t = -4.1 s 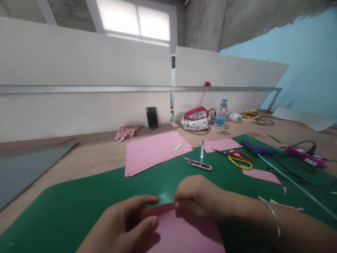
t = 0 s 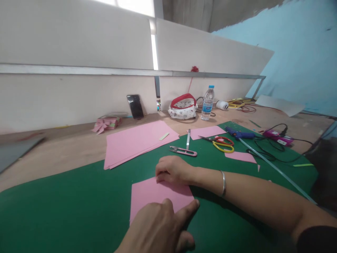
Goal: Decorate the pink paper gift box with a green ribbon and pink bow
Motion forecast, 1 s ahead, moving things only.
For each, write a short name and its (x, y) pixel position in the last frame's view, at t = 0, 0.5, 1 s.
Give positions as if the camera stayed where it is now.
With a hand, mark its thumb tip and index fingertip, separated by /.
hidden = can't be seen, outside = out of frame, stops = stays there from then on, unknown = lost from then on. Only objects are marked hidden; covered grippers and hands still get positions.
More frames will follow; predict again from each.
right hand: (155, 181)/(159, 180) (158, 178)/(163, 181) (158, 173)/(160, 176)

